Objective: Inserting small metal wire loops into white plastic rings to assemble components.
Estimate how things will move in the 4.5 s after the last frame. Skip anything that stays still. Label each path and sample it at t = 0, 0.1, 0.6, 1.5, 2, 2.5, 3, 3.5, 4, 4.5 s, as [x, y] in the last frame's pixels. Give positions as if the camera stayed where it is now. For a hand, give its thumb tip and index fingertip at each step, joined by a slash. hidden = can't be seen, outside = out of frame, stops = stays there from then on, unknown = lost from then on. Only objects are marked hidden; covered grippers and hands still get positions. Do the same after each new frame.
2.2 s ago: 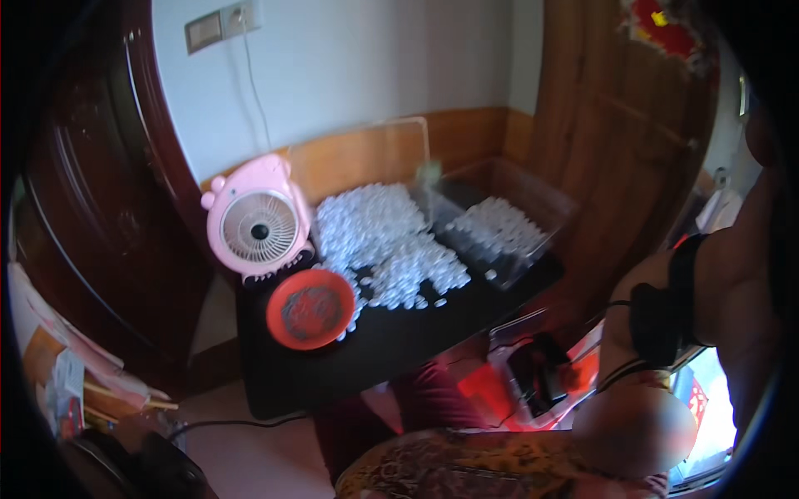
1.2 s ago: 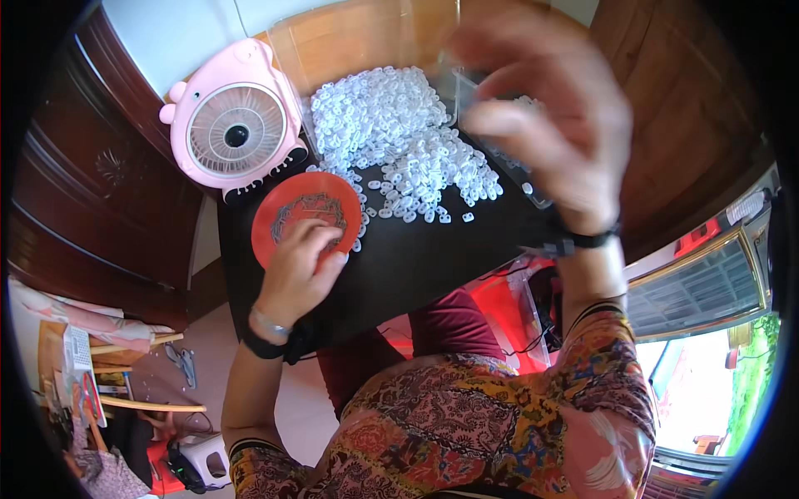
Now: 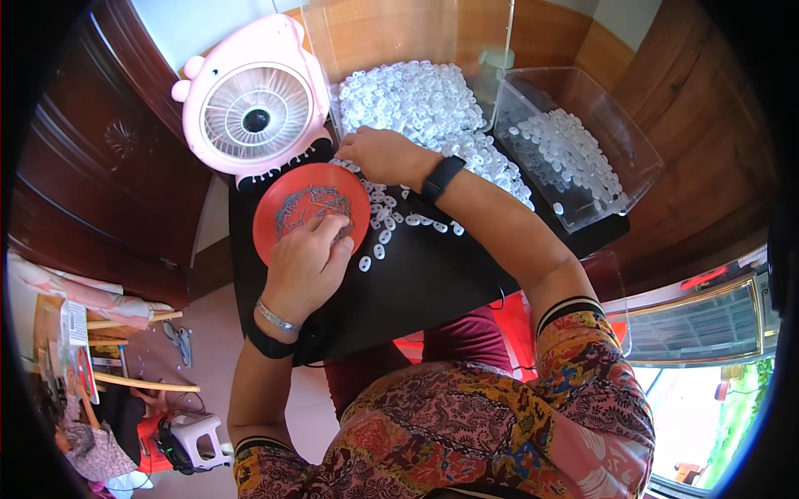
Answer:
red plastic plate: [311, 216] [311, 216] [323, 224] [285, 224] [311, 221] [337, 209] stops
white plastic ring: hidden hidden hidden hidden hidden hidden hidden [357, 223] [342, 225] [324, 214]
left hand: [344, 241]/[344, 227] [319, 231]/[316, 219] [266, 221]/[261, 202] [225, 231]/[231, 217] [256, 222]/[260, 210] [272, 212]/[264, 195] [330, 227]/[339, 219] [349, 231]/[346, 236] [343, 228]/[347, 237] [325, 217]/[329, 227]
right hand: [359, 166]/[343, 160] [352, 166]/[337, 162] [399, 176]/[383, 176] [363, 264]/[351, 221] [412, 195]/[408, 190] [413, 158]/[408, 156] [403, 185]/[406, 183] [360, 218]/[365, 217] [374, 220]/[375, 214] [388, 221]/[383, 213]

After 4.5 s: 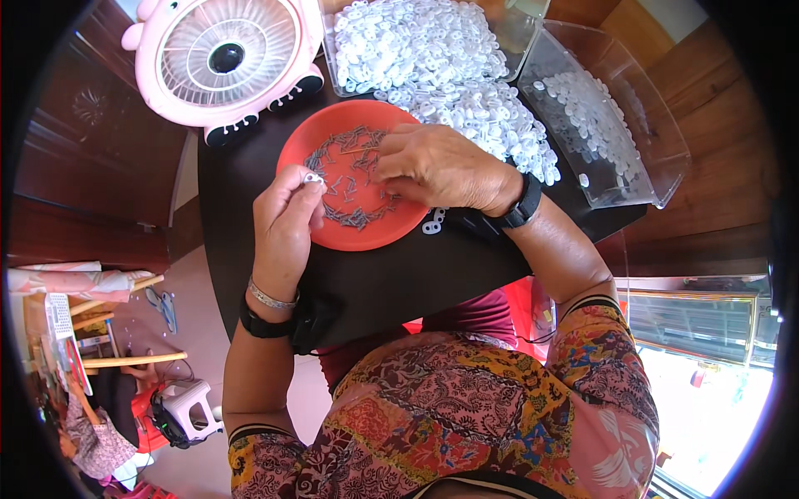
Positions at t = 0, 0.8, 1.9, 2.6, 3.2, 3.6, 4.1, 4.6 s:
white plastic ring: [313, 180] [321, 181] [346, 187] [350, 191] [356, 194] [346, 187] [316, 174] [339, 181]
small metal wire loop: hidden hidden [353, 179] [352, 185] [355, 188] [350, 182] [320, 169] [342, 174]
left hand: [316, 183]/[320, 196] [322, 186]/[326, 197] [346, 192]/[351, 205] [350, 195]/[353, 208] [354, 199]/[357, 205] [344, 192]/[347, 204] [318, 177]/[320, 188] [340, 184]/[349, 191]
right hand: [393, 186]/[388, 177] [380, 181]/[377, 171] [362, 183]/[355, 174] [362, 187]/[357, 182] [364, 189]/[358, 183] [376, 159]/[371, 147] [431, 102]/[428, 98] [380, 147]/[363, 139]

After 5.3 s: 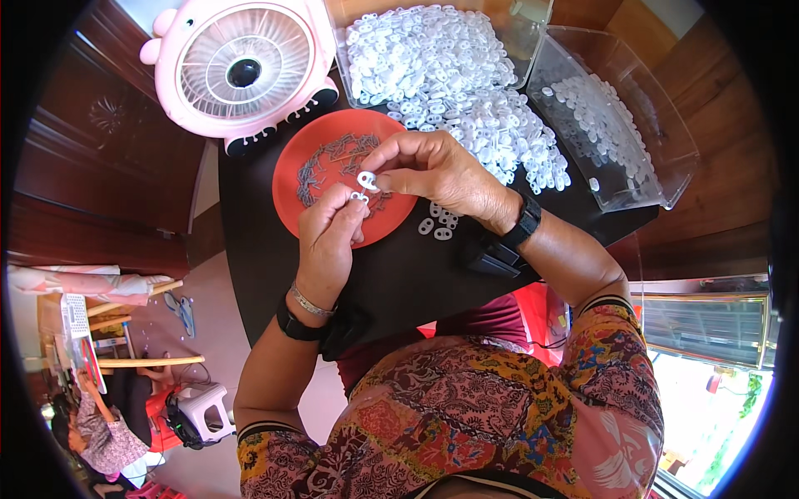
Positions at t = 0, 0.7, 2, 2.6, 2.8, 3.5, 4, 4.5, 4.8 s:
white plastic ring: [360, 197] [358, 193] hidden hidden [570, 18] hidden hidden hidden hidden
white plastic ring: [368, 181] [360, 189] hidden hidden [570, 18] hidden hidden hidden hidden
white plastic ring: hidden hidden hidden hidden hidden hidden [417, 146] [368, 204] [366, 205]
left hand: [357, 202]/[361, 215] [356, 200]/[366, 209] [350, 200]/[376, 209] [353, 196]/[372, 201] [361, 206]/[376, 209] [391, 226]/[392, 221] [377, 214]/[384, 218] [356, 198]/[384, 209] [356, 195]/[374, 212]
right hand: [380, 184]/[364, 174] [372, 215]/[357, 185] [374, 218]/[362, 196] [392, 164]/[390, 139] [565, 19]/[571, 5] [441, 149]/[448, 145] [422, 145]/[428, 143] [386, 203]/[375, 195] [380, 203]/[371, 192]

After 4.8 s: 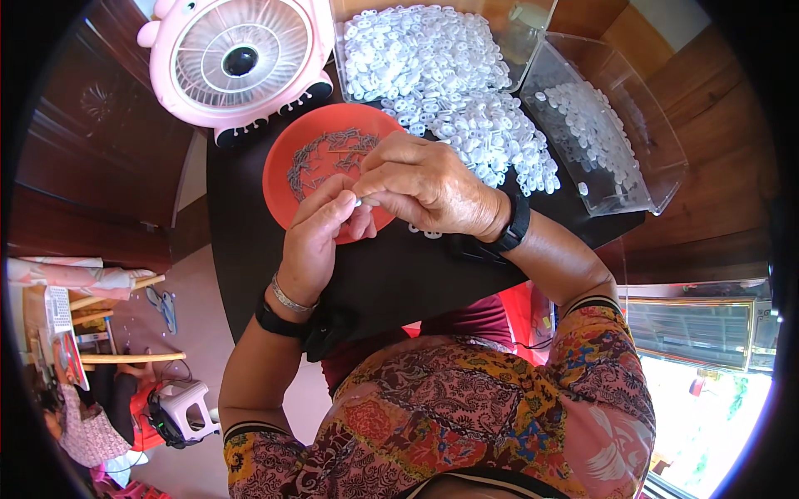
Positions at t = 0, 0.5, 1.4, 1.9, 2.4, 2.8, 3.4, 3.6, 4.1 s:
white plastic ring: [357, 201] [324, 181] [344, 191] [338, 187] [374, 207] [354, 193] [366, 203] [356, 197] [342, 187]
left hand: [348, 191]/[364, 209] [314, 178]/[330, 187] [337, 188]/[345, 200] [331, 186]/[342, 195] [368, 207]/[366, 207] [350, 196]/[357, 201] [362, 210]/[362, 212] [351, 200]/[359, 207] [341, 191]/[343, 200]
right hand: [371, 200]/[363, 188] [396, 197]/[392, 186] [382, 187]/[382, 178] [378, 175]/[370, 174] [365, 182]/[382, 191] [363, 182]/[377, 198] [363, 188]/[379, 193] [367, 189]/[378, 194] [374, 181]/[376, 182]

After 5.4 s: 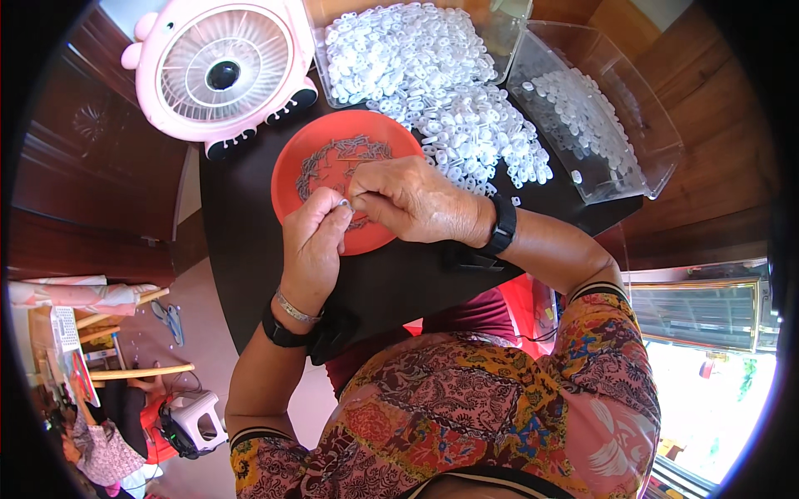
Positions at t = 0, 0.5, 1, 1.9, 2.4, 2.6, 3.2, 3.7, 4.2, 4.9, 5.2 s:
white plastic ring: [343, 203] [319, 191] [326, 196] [326, 195] [366, 217] [366, 215] [340, 205] [344, 206] [344, 207] [341, 200] [340, 201]
white plastic ring: hidden hidden hidden hidden [357, 199] [362, 194] [348, 193] [354, 197] [350, 194] [352, 179] [349, 181]
small metal wire loop: [346, 200] [323, 186] [331, 190] [331, 189] hidden hidden hidden hidden hidden hidden hidden
left hand: [344, 204]/[347, 218] [316, 191]/[323, 203] [317, 195]/[328, 208] [316, 196]/[329, 204] [361, 221]/[362, 221] [361, 223]/[361, 223] [326, 201]/[346, 203] [333, 204]/[349, 209] [338, 203]/[351, 212] [335, 200]/[340, 211] [335, 202]/[339, 211]
right hand: [364, 203]/[366, 202] [441, 111]/[442, 110] [435, 123]/[435, 117] [419, 115]/[414, 110] [366, 200]/[361, 195] [368, 195]/[364, 191] [365, 217]/[360, 190] [366, 213]/[352, 194] [366, 200]/[365, 192] [361, 177]/[355, 188] [358, 180]/[355, 190]

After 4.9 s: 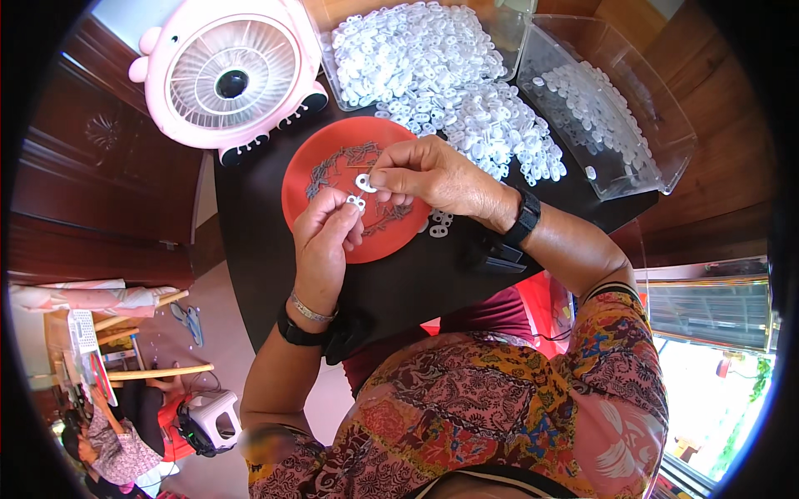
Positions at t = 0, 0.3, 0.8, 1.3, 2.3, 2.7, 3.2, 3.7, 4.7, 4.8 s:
white plastic ring: [366, 182] [363, 184] [359, 198] [357, 203] [365, 201] [361, 199] [355, 197] hidden hidden hidden
left hand: [350, 203]/[355, 214] [350, 205]/[355, 214] [354, 208]/[357, 218] [351, 205]/[360, 217] [350, 199]/[363, 209] [348, 206]/[365, 214] [340, 201]/[360, 207] [351, 206]/[368, 212] [371, 219]/[379, 225] [365, 217]/[372, 223]
right hand: [375, 180]/[370, 191] [372, 183]/[369, 192] [370, 198]/[372, 203] [369, 213]/[375, 200] [368, 221]/[361, 199] [370, 219]/[375, 210] [371, 204]/[367, 183] [473, 58]/[466, 52] [439, 133]/[437, 132] [443, 129]/[439, 129]

